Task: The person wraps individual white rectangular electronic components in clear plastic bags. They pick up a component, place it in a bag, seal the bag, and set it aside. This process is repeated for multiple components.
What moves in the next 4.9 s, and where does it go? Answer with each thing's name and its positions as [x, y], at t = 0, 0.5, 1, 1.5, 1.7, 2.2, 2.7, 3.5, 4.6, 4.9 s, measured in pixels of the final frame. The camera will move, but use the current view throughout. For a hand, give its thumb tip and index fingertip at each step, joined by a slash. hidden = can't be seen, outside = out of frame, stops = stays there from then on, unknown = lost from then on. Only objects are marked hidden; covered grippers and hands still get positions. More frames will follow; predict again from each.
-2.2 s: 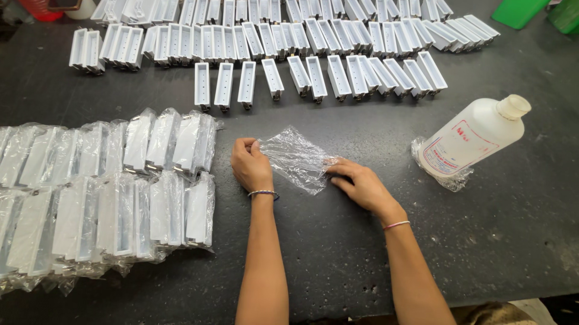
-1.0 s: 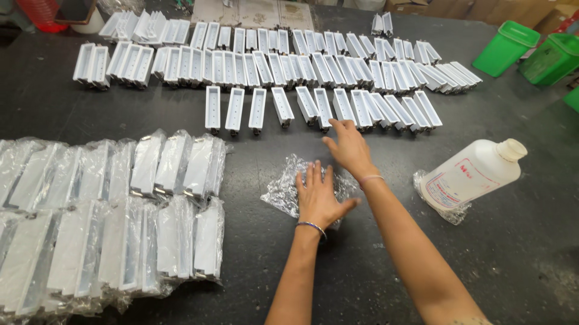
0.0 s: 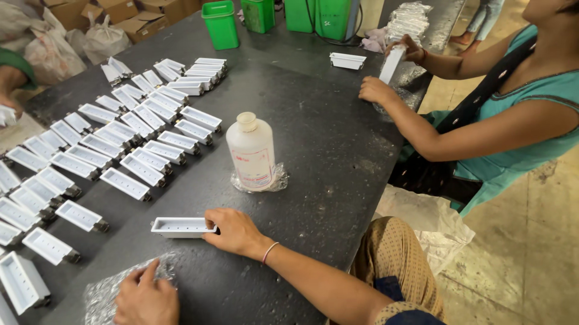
white rectangular component: [184, 227] [225, 184] [210, 228] [187, 249] [185, 262] [181, 264] [171, 261] [154, 274] [174, 273] [190, 269]
clear plastic bag: [122, 291] [146, 276] [142, 272] [180, 272] [197, 273] [178, 268] [177, 254] [167, 264] [190, 248] [186, 259]
left hand: [161, 279]/[155, 262] [172, 247]/[167, 238] [178, 255]/[166, 233] [181, 253]/[176, 251] [182, 252]/[178, 251] [193, 243]/[188, 241] [200, 246]/[193, 237] [196, 262]/[180, 246] [174, 263]/[163, 259] [179, 265]/[159, 275]
right hand: [204, 235]/[212, 226] [247, 175]/[243, 179] [216, 210]/[217, 217] [206, 227]/[213, 234] [204, 238]/[210, 246] [201, 245]/[204, 251] [211, 258]/[205, 248] [214, 272]/[197, 268] [221, 249]/[222, 240] [223, 222]/[235, 219]

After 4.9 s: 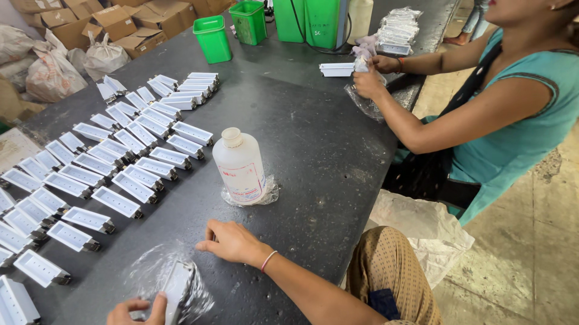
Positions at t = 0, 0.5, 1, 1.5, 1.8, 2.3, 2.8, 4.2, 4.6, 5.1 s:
white rectangular component: [177, 291] [182, 293] [179, 290] [192, 256] [182, 256] [175, 287] [178, 274] [194, 259] [188, 285] [179, 293]
clear plastic bag: [167, 284] [174, 287] [156, 287] [173, 256] [163, 259] [168, 283] [173, 267] [198, 250] [188, 275] [175, 284]
left hand: [159, 291]/[138, 302] [166, 284]/[162, 288] [146, 286]/[139, 284] [94, 304]/[80, 309] [190, 276]/[162, 267] [138, 278]/[134, 278] [155, 278]/[146, 257] [198, 259]/[184, 240] [180, 265]/[164, 260] [176, 284]/[165, 276]
right hand: [198, 248]/[212, 244] [186, 279]/[194, 266] [179, 282]/[178, 258] [194, 247]/[192, 228] [190, 246]/[187, 229] [181, 270]/[171, 250] [184, 258]/[177, 238] [204, 215]/[200, 215] [195, 235]/[187, 230] [184, 264]/[166, 258]

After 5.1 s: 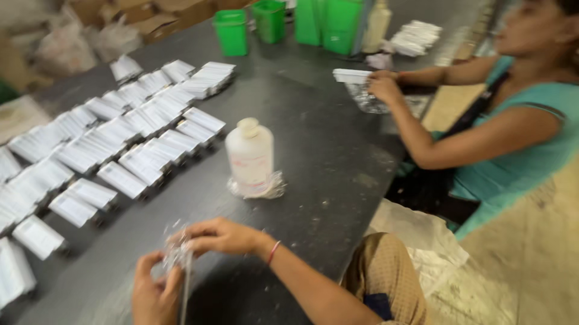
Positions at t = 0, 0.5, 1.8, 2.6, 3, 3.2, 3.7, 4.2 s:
white rectangular component: [179, 275] [180, 269] [227, 246] [224, 232] [229, 242] [224, 244] [215, 229] [228, 213]
clear plastic bag: [178, 266] [181, 261] [226, 241] [224, 230] [229, 239] [223, 241] [215, 228] [228, 212]
left hand: [177, 266]/[167, 257] [187, 263]/[171, 255] [209, 247]/[200, 230] [211, 241]/[189, 230] [212, 241]/[197, 227] [205, 240]/[191, 229] [203, 237]/[181, 229] [211, 237]/[192, 225]
right hand: [191, 247]/[173, 240] [198, 251]/[184, 241] [214, 223]/[211, 223] [211, 221]/[202, 217] [215, 216]/[212, 215] [214, 212]/[207, 218] [205, 222]/[202, 219] [215, 207]/[215, 208]

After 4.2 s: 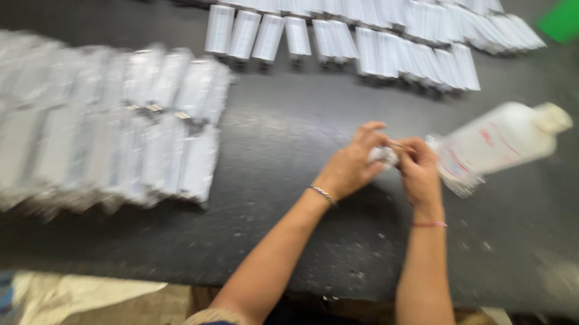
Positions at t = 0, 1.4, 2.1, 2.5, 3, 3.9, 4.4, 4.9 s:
white rectangular component: [384, 157] [184, 158] [192, 164] stops
clear plastic bag: [385, 156] [184, 158] [192, 164] stops
white plastic bottle with red label: [498, 141] [498, 141] [498, 141] [517, 165] [534, 168] [503, 154] stops
clear plastic bag: [455, 174] [455, 174] [455, 174] [455, 174] [459, 182] [364, 135] [328, 125] [344, 143]
left hand: [381, 164]/[383, 142] [220, 164]/[209, 131] [247, 171]/[238, 139] [424, 182]/[442, 151] [442, 183]/[450, 170] [336, 128]/[335, 130] [294, 103]/[293, 107] [318, 106]/[311, 112]
right hand: [397, 146]/[395, 147] [402, 164]/[398, 159] [463, 169]/[487, 169] [489, 169]/outside [497, 170]/outside [378, 144]/[395, 125] [362, 142]/[370, 135] [384, 139]/[374, 135]

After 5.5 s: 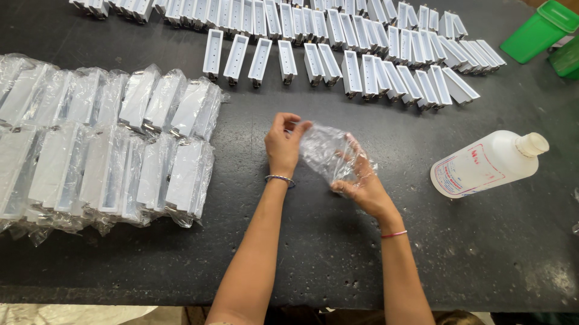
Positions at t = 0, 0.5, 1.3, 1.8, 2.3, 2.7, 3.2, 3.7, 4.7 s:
clear plastic bag: [335, 156] [352, 152] [360, 175] [322, 154] [317, 150] [323, 156] [307, 142] [225, 114] [236, 118]
white rectangular component: [314, 62] [314, 62] [314, 62] [314, 62] [314, 62] [314, 62] [314, 62] [314, 62] [347, 140]
left hand: [312, 122]/[299, 122] [326, 139]/[317, 135] [325, 158]/[328, 145] [291, 143]/[290, 125] [312, 143]/[311, 123] [319, 149]/[315, 126] [313, 147]/[306, 124] [306, 131]/[294, 114] [302, 148]/[304, 128]
right hand: [330, 186]/[351, 134] [330, 184]/[362, 130] [332, 171]/[353, 140] [323, 180]/[332, 154] [333, 180]/[325, 159] [366, 171]/[358, 166] [320, 178]/[322, 174] [309, 100]/[310, 93] [356, 145]/[357, 149]

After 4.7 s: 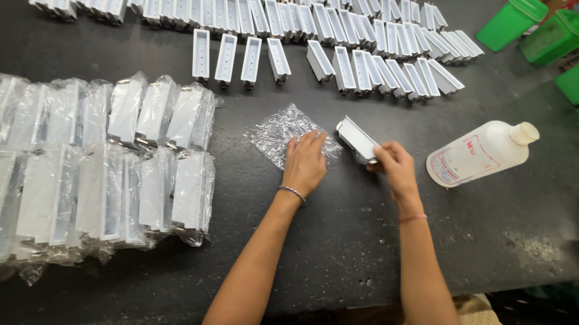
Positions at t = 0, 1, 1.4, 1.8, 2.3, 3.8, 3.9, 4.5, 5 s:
clear plastic bag: [288, 137] [322, 138] [329, 137] [332, 138] [335, 137] [345, 148] [338, 149] [332, 156] [341, 180]
white rectangular component: [358, 140] [342, 143] [342, 136] [339, 135] [339, 135] [338, 144] [336, 143] [327, 154] [341, 181]
left hand: [323, 153]/[322, 133] [364, 152]/[359, 136] [353, 161]/[346, 140] [360, 163]/[357, 154] [356, 158]/[352, 144] [312, 142]/[308, 126] [308, 145]/[304, 128] [312, 151]/[299, 132] [344, 174]/[322, 162]
right hand: [378, 147]/[377, 150] [361, 160]/[357, 165] [353, 165]/[352, 159] [356, 164]/[353, 159] [354, 164]/[350, 156] [348, 170]/[348, 158] [347, 169]/[349, 163] [358, 169]/[347, 163] [371, 160]/[372, 149]

